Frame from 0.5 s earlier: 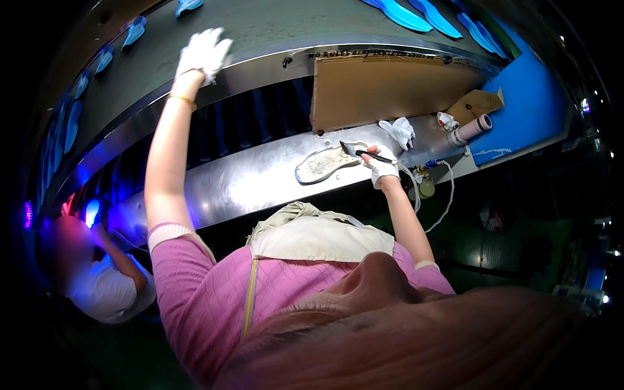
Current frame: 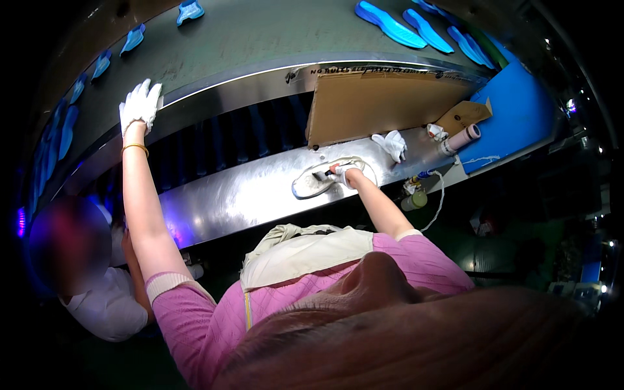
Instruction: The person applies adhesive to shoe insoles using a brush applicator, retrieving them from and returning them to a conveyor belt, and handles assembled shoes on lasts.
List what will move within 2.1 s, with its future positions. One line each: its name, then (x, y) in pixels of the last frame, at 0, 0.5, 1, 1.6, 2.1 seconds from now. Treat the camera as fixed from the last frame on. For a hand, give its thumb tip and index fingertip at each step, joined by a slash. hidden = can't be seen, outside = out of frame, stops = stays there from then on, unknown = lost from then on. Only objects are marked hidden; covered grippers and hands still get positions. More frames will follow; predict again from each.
left hand: (155, 91)/(144, 83) (152, 88)/(144, 80) (158, 85)/(153, 90) (156, 81)/(159, 89) (160, 88)/(155, 94)
right hand: (327, 167)/(329, 167) (356, 130)/(356, 130) (346, 47)/(345, 36) (348, 33)/(350, 23) (340, 30)/(348, 28)

